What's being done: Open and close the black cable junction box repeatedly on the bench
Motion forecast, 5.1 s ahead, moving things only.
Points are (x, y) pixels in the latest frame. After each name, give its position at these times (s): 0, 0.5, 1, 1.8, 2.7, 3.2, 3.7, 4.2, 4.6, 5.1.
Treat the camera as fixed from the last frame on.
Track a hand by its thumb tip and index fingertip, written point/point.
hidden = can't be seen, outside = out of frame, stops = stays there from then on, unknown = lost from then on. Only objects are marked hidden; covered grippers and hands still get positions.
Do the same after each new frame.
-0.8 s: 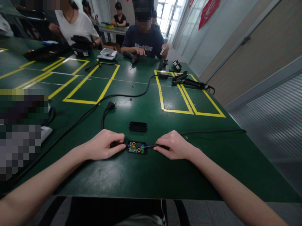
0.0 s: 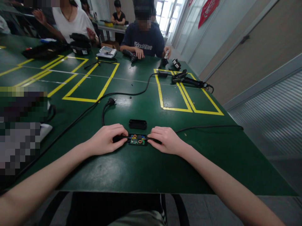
black junction box lid: (138, 124) (138, 124) (138, 124) (139, 131) (138, 135) (139, 137) (138, 139) stops
left hand: (126, 138)/(127, 140) (127, 139)/(129, 142) (129, 133)/(130, 134) (129, 131)/(131, 126) (128, 134)/(132, 130) (133, 144)/(136, 139) (132, 147)/(136, 136) (133, 146)/(137, 137) (136, 146)/(137, 139) (140, 147)/(137, 139)
right hand: (148, 140)/(148, 141) (148, 142)/(150, 145) (152, 134)/(148, 136) (146, 132)/(145, 126) (146, 143)/(143, 131) (144, 147)/(141, 136) (144, 148)/(140, 138) (142, 150)/(139, 140) stops

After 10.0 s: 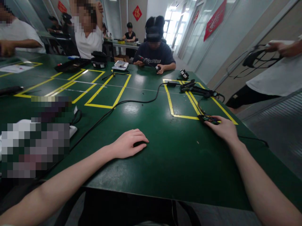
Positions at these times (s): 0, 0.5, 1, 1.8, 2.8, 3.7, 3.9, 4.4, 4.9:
black power cord with inline circuit board: hidden (153, 159) (154, 149) (152, 146) (151, 140) (150, 137) (150, 137) (149, 135) (150, 134)
black junction box lid: hidden (153, 148) (149, 128) stops
black junction box base: hidden (155, 167) (151, 146) stops
left hand: (146, 145)/(149, 145) (152, 165)/(153, 150) (149, 160)/(151, 141) (149, 152)/(152, 148) (147, 143)/(144, 146) (147, 140)/(149, 135) (147, 140)/(149, 134) (136, 137)/(136, 136) (137, 130)/(137, 134)

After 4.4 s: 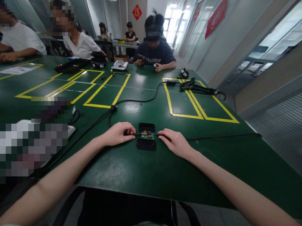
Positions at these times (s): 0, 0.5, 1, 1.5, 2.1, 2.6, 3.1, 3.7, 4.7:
black junction box lid: (147, 127) (147, 127) (147, 127) (147, 127) (147, 127) (147, 127) (147, 127) (148, 128) (149, 133)
left hand: (134, 137)/(134, 136) (136, 129)/(136, 133) (135, 136)/(133, 140) (135, 139)/(132, 138) (137, 140)/(138, 138) (138, 139)/(140, 139) (138, 138)/(138, 141) (140, 131)/(144, 131) (140, 134)/(144, 129)
right hand: (159, 136)/(156, 136) (160, 133)/(162, 138) (159, 139)/(161, 144) (159, 138)/(159, 140) (160, 140)/(155, 139) (159, 140)/(154, 140) (160, 140)/(155, 140) (159, 134)/(153, 126) (159, 136)/(153, 131)

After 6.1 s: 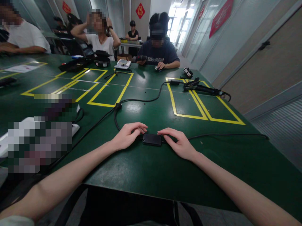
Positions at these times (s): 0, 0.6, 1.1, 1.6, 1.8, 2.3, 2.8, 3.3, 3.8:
black power cord with inline circuit board: (152, 141) (152, 142) (152, 141) (152, 140) (152, 140) (152, 142) (152, 142) (158, 145) (152, 140)
black junction box lid: (152, 139) (152, 139) (152, 139) (152, 138) (152, 138) (152, 141) (152, 141) (158, 143) (151, 138)
black junction box base: (152, 144) (152, 145) (152, 144) (152, 142) (152, 143) (152, 144) (152, 145) (158, 148) (154, 143)
left hand: (140, 130)/(148, 130) (147, 144)/(149, 137) (146, 146)/(147, 139) (149, 143)/(151, 136) (151, 144)/(150, 138) (152, 145)/(153, 139) (153, 146)/(156, 135) (151, 142)/(160, 136) (154, 144)/(151, 136)
right hand: (164, 135)/(156, 135) (159, 143)/(157, 140) (159, 143)/(158, 140) (156, 143)/(155, 138) (155, 144)/(154, 139) (155, 146)/(152, 140) (157, 145)/(151, 139) (159, 143)/(155, 139) (159, 147)/(151, 138)

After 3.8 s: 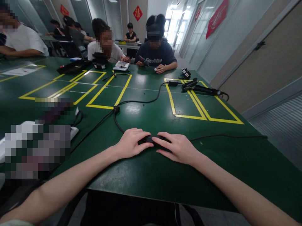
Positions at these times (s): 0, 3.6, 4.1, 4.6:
black power cord with inline circuit board: (151, 141) (221, 118) (231, 118) (213, 119)
black junction box base: (154, 145) (216, 118) (222, 122) (207, 120)
left hand: (154, 145)/(151, 138) (149, 146)/(155, 140) (149, 146)/(155, 141) (149, 147)/(154, 143)
right hand: (159, 148)/(151, 140) (219, 120)/(219, 119) (225, 118)/(231, 114) (206, 119)/(209, 119)

